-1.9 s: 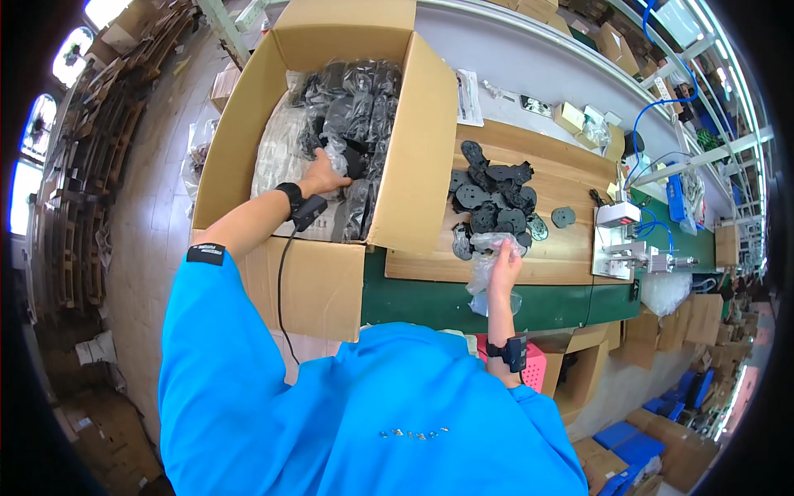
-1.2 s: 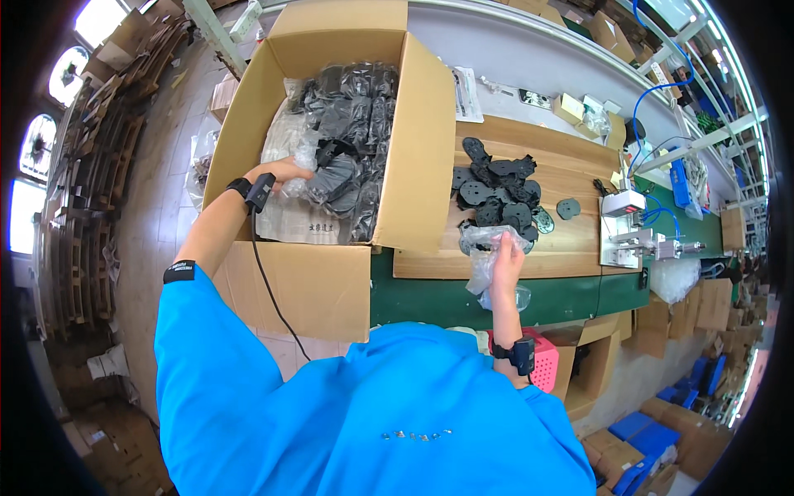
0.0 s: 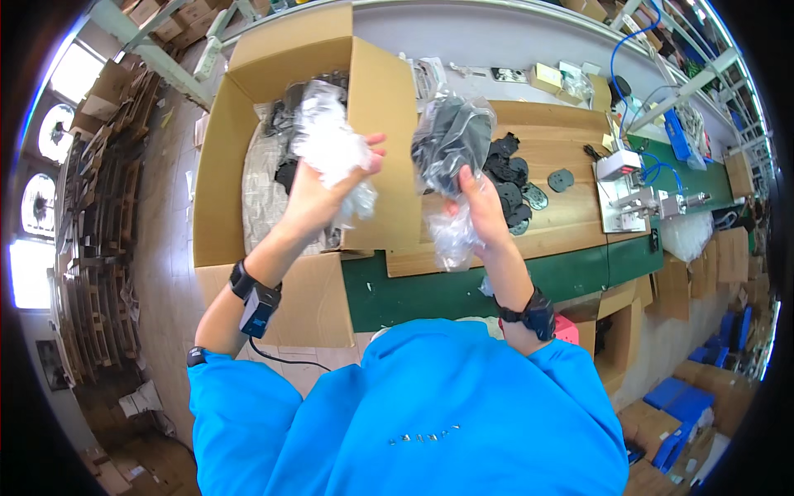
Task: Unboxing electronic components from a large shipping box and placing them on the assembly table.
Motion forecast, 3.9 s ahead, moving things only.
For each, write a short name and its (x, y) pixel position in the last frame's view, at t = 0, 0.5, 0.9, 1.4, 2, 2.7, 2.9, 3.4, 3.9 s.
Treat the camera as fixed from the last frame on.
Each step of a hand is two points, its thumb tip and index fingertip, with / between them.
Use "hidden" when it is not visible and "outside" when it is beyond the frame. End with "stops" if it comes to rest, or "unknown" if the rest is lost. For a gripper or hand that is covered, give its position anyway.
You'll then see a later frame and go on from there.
wad of crumpled clear plastic bags: (330, 139) (238, 158) (233, 160) (277, 155) (266, 132) (472, 156) (364, 95) (298, 190) (272, 155)
crumpled clear plastic bag: (455, 233) (489, 211) (503, 190) (497, 219) (481, 241) (468, 258) (486, 252) (476, 223) (456, 261)
stack of black plastic plates: (452, 144) (495, 180) (484, 182) (484, 182) (484, 182) hidden hidden hidden hidden
stack of black plastic plates: (289, 175) (289, 175) (289, 175) (304, 183) (289, 166) (477, 208) (490, 203) (486, 189) (486, 189)
stack of black plastic plates: (309, 215) (309, 215) (309, 215) (309, 215) (309, 215) (309, 215) (309, 215) (306, 223) (292, 193)
small clear plastic wrapper: (454, 124) (495, 176) (493, 163) (481, 160) stops
left hand: (369, 160)/(368, 139) (268, 156)/(260, 148) (255, 164)/(249, 158) (293, 180)/(275, 165) (272, 155)/(261, 135) (463, 174)/(463, 144) (377, 121)/(381, 109) (300, 208)/(293, 197) (290, 178)/(286, 163)
right hand: (463, 167)/(448, 171) (495, 181)/(488, 188) (511, 159)/(502, 165) (501, 194)/(501, 193) (484, 205)/(480, 194) (471, 220)/(476, 198) (492, 209)/(493, 207) (486, 201)/(475, 202) (451, 228)/(451, 216)

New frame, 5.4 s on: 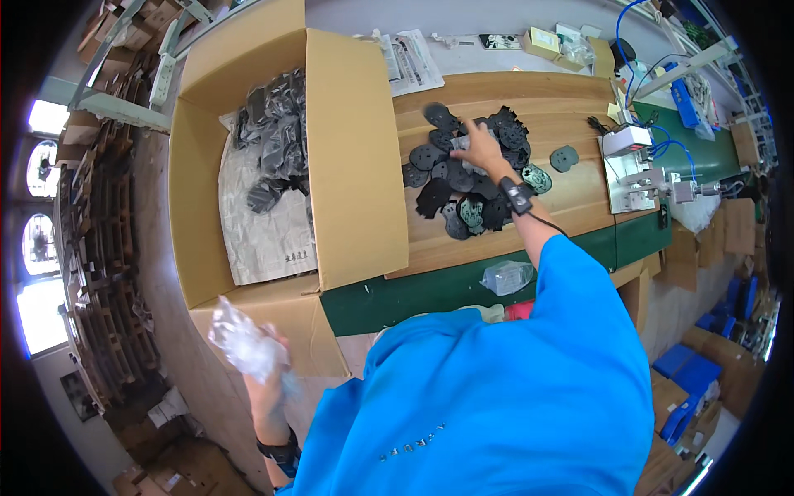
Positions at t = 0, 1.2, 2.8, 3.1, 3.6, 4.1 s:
wad of crumpled clear plastic bags: (248, 345) (480, 282) (567, 356) (574, 374) hidden hidden
left hand: (280, 355)/(264, 328) (464, 299)/(465, 281) (574, 352)/(582, 347) (579, 373)/(585, 369) (570, 410)/(587, 403) (566, 426)/(573, 420)
right hand: (455, 151)/(464, 126) (512, 259)/(501, 233) (578, 343)/(558, 336) (585, 356)/(576, 359) (545, 376)/(539, 371) (575, 419)/(572, 408)

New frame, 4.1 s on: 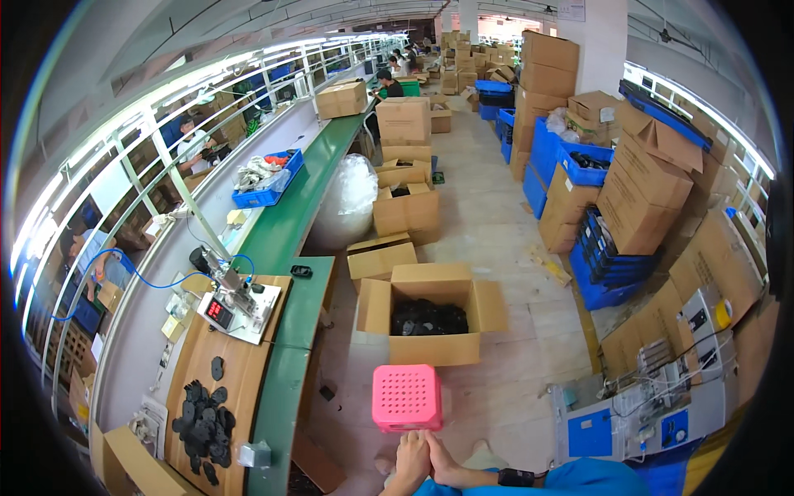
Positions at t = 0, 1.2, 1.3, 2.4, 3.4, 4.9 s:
wad of crumpled clear plastic bags: hidden hidden hidden hidden (417, 160) (388, 190)
left hand: (429, 447)/(427, 436) (574, 267)/(579, 253) (575, 261)/(579, 248) (501, 164)/(494, 160) (419, 160)/(417, 160) (390, 188)/(386, 192)
right hand: (429, 432)/(413, 433) (563, 271)/(554, 267) (564, 263)/(555, 259) (496, 170)/(487, 178) (429, 156)/(426, 163) (438, 170)/(438, 176)

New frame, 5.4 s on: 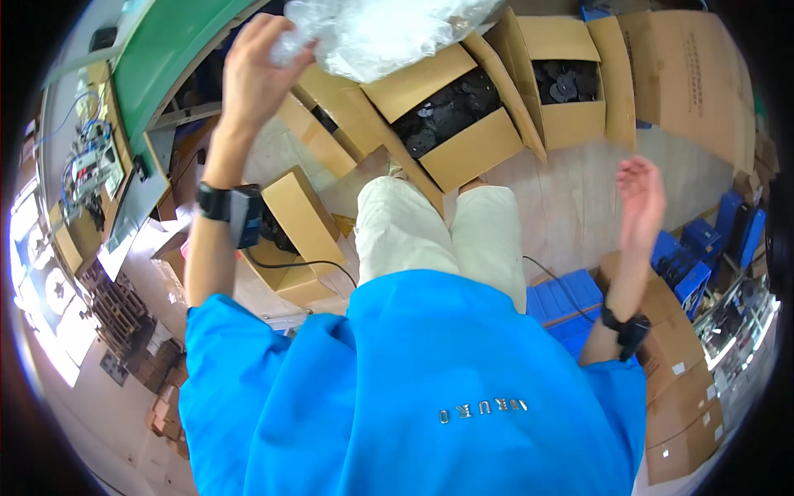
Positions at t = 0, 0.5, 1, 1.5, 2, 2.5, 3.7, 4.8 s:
wad of crumpled clear plastic bags: (294, 40) outside outside hidden (317, 26) outside (296, 56) hidden
large clear sack of plastic wrappers: (391, 27) (391, 27) (391, 27) (391, 27) (391, 27) (391, 27) (391, 27) (407, 21)

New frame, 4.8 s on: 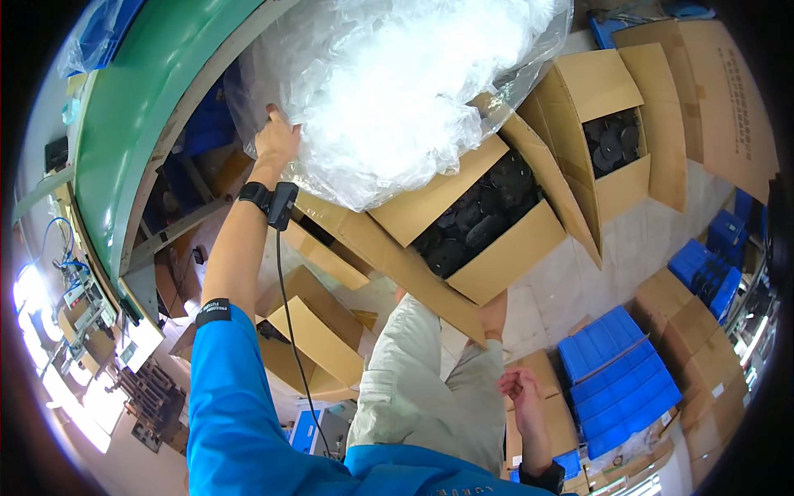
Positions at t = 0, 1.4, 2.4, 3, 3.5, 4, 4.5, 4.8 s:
large clear sack of plastic wrappers: (397, 87) (400, 89) (388, 85) (369, 90) (361, 97) (370, 111) stops
left hand: (295, 126)/(275, 118) (256, 139)/(246, 138) (251, 158)/(253, 133) (216, 166)/(231, 161) (252, 175)/(232, 162) (269, 202)/(263, 195) (303, 315)/(307, 312) (315, 423)/(315, 421)
right hand: (525, 372)/(509, 373) (514, 366)/(498, 369) (332, 160)/(322, 152) (281, 144)/(276, 129) (295, 155)/(278, 139) (424, 224)/(433, 190) (469, 350)/(462, 342) (534, 390)/(532, 383)

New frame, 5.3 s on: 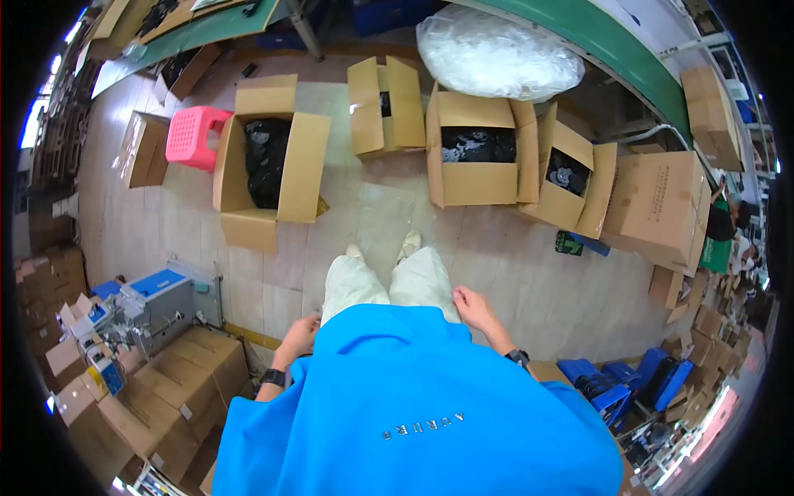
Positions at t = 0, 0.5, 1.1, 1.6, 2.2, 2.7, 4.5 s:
small clear plastic bag: (371, 228) (371, 228) (371, 228) (409, 211) (418, 183) (400, 138) (392, 91)
left hand: (314, 324)/(317, 321) (277, 358)/(281, 356) (285, 377)/(291, 378) (255, 344)/(259, 345) (251, 320)/(255, 321) (240, 299)/(242, 299) (274, 276)/(280, 278)
right hand: (456, 295)/(455, 294) (393, 296)/(396, 291) (391, 236)/(401, 227) (401, 210)/(414, 203) (413, 182)/(416, 177) (402, 131)/(405, 131) (401, 75)/(401, 71)

